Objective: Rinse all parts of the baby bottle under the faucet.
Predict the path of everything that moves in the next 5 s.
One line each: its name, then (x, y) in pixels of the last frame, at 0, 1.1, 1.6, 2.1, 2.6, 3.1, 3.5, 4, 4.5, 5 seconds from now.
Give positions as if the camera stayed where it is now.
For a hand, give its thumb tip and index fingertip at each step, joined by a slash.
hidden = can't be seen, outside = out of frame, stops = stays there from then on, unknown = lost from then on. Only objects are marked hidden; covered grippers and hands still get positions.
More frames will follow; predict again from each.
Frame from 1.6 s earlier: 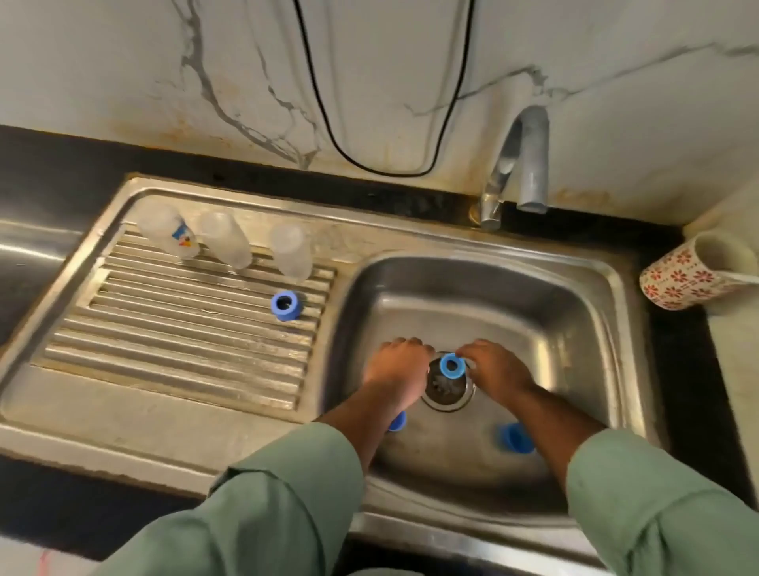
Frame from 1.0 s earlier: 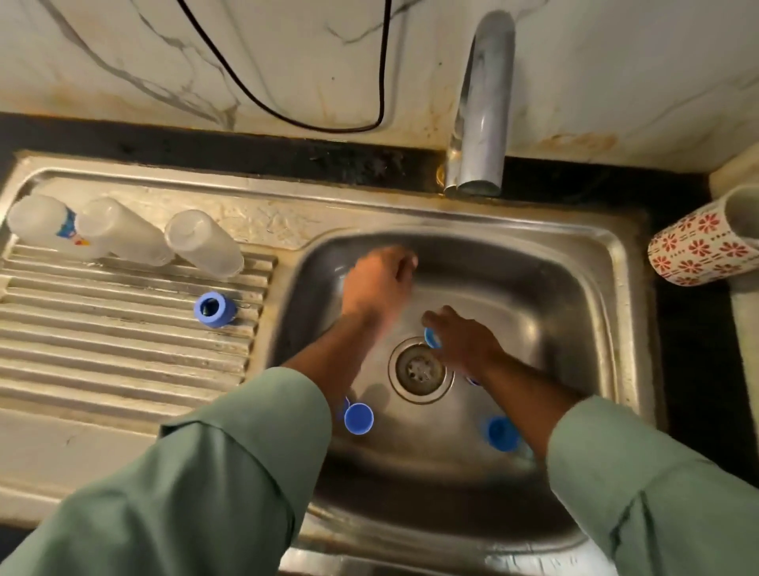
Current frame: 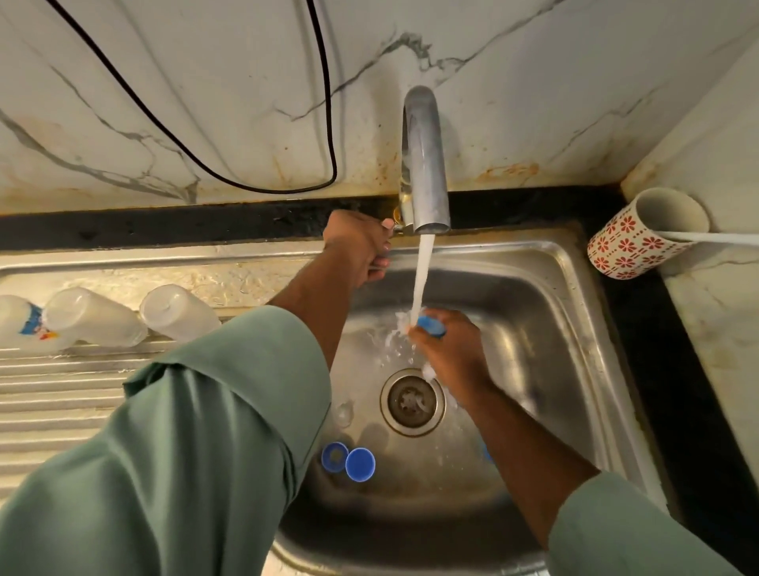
light blue bottle ring: (429, 324) (402, 334) (402, 339) (401, 338) (411, 345) (402, 348) (407, 350) (412, 329) (417, 333) (410, 338)
right hand: (402, 332)/(411, 322) (398, 312)/(392, 320) (390, 322)/(391, 320) (400, 323)/(392, 322) (403, 319)/(402, 327) (403, 305)/(401, 328) (388, 326)/(388, 331) (390, 347)/(397, 324) (398, 340)/(401, 335) (403, 317)/(393, 321)

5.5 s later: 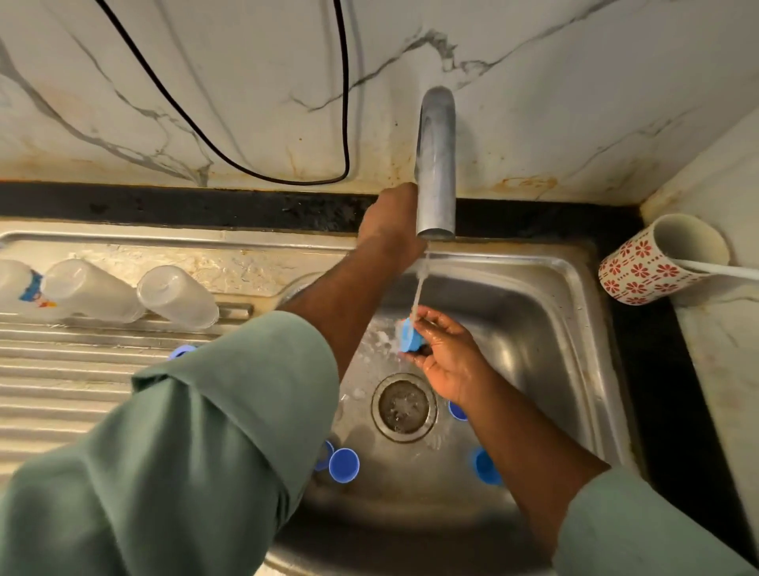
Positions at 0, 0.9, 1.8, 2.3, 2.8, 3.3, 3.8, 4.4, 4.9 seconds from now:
light blue bottle ring: (410, 336) (241, 405) (175, 412) stops
periwinkle blue bottle ring: (324, 455) (324, 455) (324, 455) (351, 410) (385, 354) (414, 317) (411, 330) (408, 338) (403, 336)
metal faucet handle: hidden (425, 224) (425, 224) (425, 224) (425, 224) (413, 225) (401, 226) stops
left hand: (426, 227)/(408, 208) (131, 488)/(151, 432) (193, 491)/(213, 445) (243, 452)/(258, 421) (343, 299)/(354, 287) (412, 221)/(408, 214) (381, 229)/(394, 231) (387, 223)/(388, 219) (386, 224)/(389, 219)
right hand: (410, 322)/(411, 314) (224, 439)/(224, 384) (301, 453)/(297, 440) (306, 458)/(306, 444) (377, 359)/(372, 338) (414, 288)/(403, 309) (397, 315)/(401, 317) (400, 306)/(397, 314) (391, 313)/(382, 308)

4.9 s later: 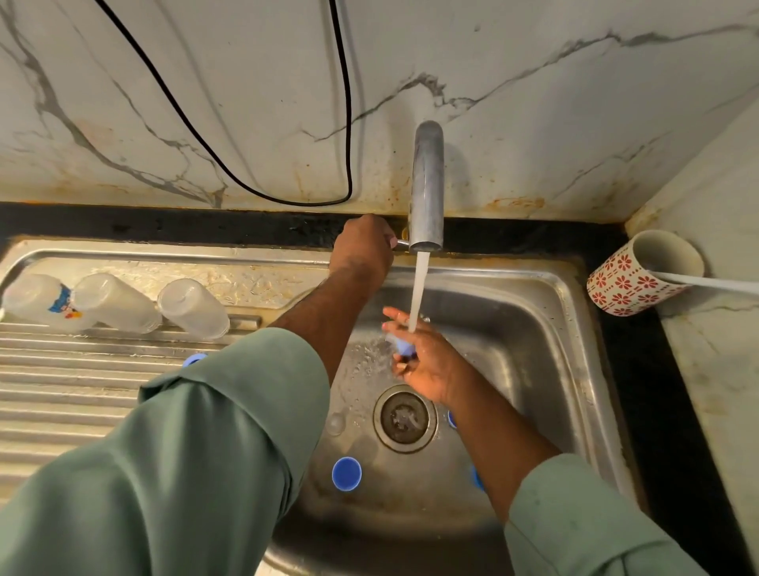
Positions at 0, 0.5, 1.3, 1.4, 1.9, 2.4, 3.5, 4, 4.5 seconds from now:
periwinkle blue bottle ring: (403, 346) (410, 347) (414, 362) (407, 355) (397, 347) (421, 344) (430, 344) (203, 472) (147, 479)
metal faucet handle: (401, 242) (401, 242) (401, 243) (401, 242) (401, 243) (401, 243) (417, 244) stops
left hand: (386, 241)/(389, 236) (386, 240)/(388, 237) (383, 236)/(389, 235) (383, 236)/(390, 235) (387, 238)/(388, 235) (388, 238)/(389, 239) (334, 398)/(343, 373) (122, 506)/(146, 468) (116, 507)/(137, 455)
right hand: (391, 324)/(383, 319) (388, 362)/(392, 340) (401, 383)/(408, 352) (397, 376)/(405, 345) (387, 361)/(390, 344) (400, 353)/(413, 342) (415, 367)/(423, 353) (201, 494)/(196, 446) (150, 491)/(155, 457)

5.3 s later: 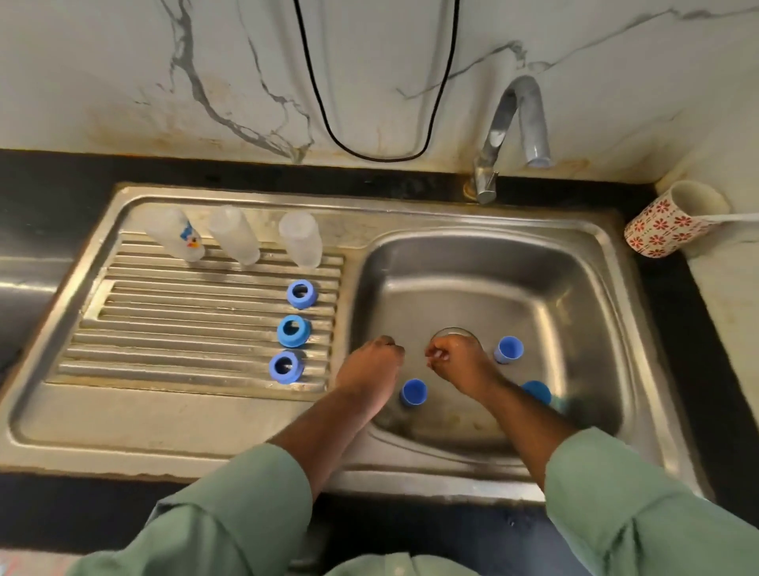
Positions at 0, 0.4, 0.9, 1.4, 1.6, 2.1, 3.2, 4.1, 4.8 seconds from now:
clear bottle nipple: hidden hidden (490, 291) (481, 280) (477, 280) (465, 288) (455, 297) (455, 296) (468, 302)
metal faucet handle: (486, 192) (486, 192) (480, 192) (473, 191) stops
left hand: (393, 358)/(402, 354) (387, 342)/(396, 343) (515, 196)/(492, 200) (458, 194)/(468, 198) (456, 191)/(466, 197) (460, 192)/(464, 200) (464, 195)/(456, 202) (459, 198)/(460, 202) (458, 196)/(463, 202)
right hand: (437, 366)/(427, 363) (403, 365)/(399, 367) (472, 304)/(487, 288) (467, 294)/(472, 283) (464, 296)/(469, 274) (457, 304)/(461, 289) (448, 295)/(447, 293) (454, 303)/(450, 292) (463, 303)/(466, 293)

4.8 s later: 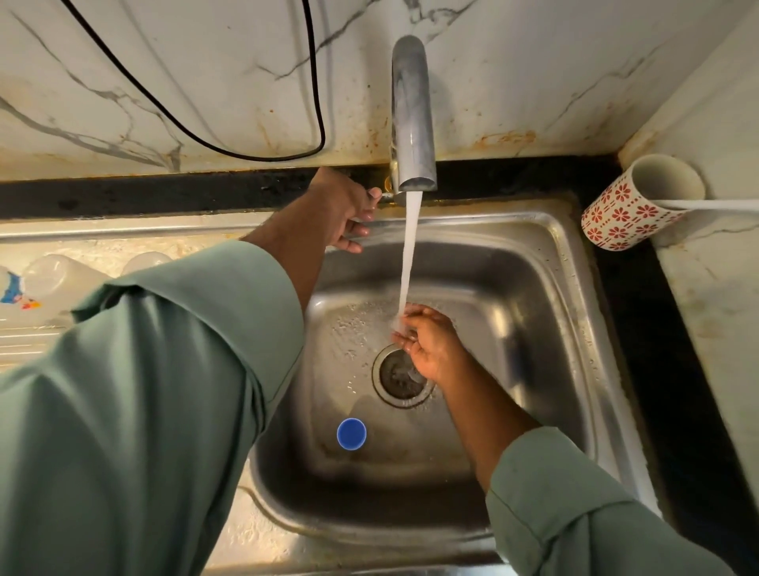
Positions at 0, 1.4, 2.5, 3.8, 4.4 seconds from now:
clear bottle nipple: (403, 324) (399, 301) (121, 364) (113, 362) (113, 362)
left hand: (372, 202)/(375, 210) (413, 182)/(400, 191) (71, 467)/(78, 422) (314, 399)/(310, 388) (365, 384)/(370, 385)
right hand: (400, 323)/(400, 313) (408, 304)/(407, 301) (108, 375)/(94, 365) (381, 390)/(387, 357) (415, 381)/(420, 380)

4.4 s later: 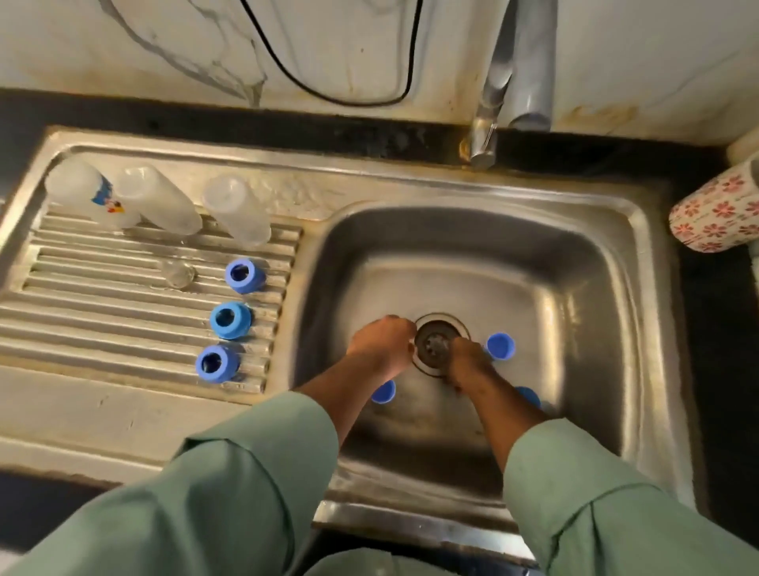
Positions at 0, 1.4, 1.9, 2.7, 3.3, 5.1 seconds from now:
clear bottle nipple: hidden (454, 250) (455, 271) (439, 281) (445, 274) (456, 280)
metal faucet handle: (483, 156) (466, 152) stops
left hand: (403, 342)/(407, 345) (453, 149)/(453, 141) unknown
right hand: (451, 351)/(455, 352) (452, 265)/(459, 236) (455, 266)/(447, 263) (439, 273)/(444, 284) (436, 278)/(440, 277) (449, 292)/(447, 267)

